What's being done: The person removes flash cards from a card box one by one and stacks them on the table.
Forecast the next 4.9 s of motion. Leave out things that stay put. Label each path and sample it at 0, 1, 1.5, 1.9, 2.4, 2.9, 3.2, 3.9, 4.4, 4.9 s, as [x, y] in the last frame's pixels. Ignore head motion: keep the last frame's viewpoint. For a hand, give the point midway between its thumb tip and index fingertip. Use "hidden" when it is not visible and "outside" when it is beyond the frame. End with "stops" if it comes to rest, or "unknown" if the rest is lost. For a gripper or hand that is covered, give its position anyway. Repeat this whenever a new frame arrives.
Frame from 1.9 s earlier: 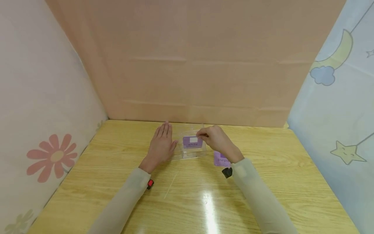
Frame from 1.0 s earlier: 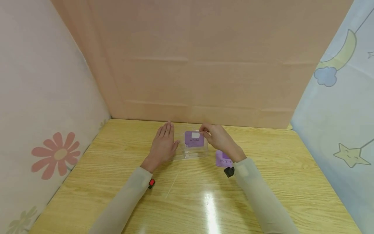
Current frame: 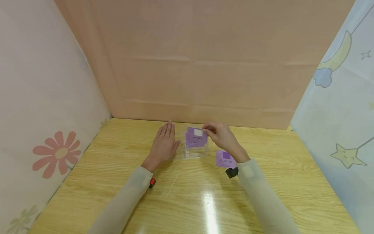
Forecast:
purple flash card with white square: [197, 135] [201, 140] [204, 142] [208, 144] [213, 147] [217, 148] [220, 149] [225, 152] [227, 154] [228, 155]
right hand: [205, 132] [209, 134] [213, 136] [218, 138] [224, 141] [229, 142] [231, 143] [237, 146] [238, 148] [238, 149]

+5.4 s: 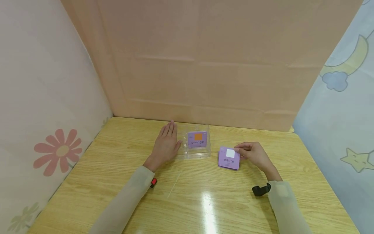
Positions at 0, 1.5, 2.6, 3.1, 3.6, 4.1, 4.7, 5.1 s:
right hand: [239, 150] [237, 152] [237, 153] [237, 153] [237, 151] [236, 149] [233, 148] [231, 146]

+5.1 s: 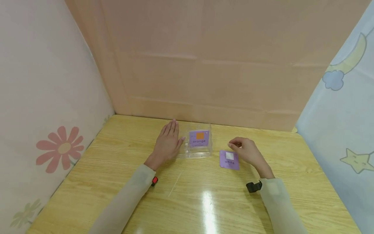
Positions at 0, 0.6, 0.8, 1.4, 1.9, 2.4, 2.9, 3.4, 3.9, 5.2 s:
right hand: [233, 145] [227, 142] [226, 141] [221, 138] [217, 137] [213, 138] [208, 139] [205, 139] stops

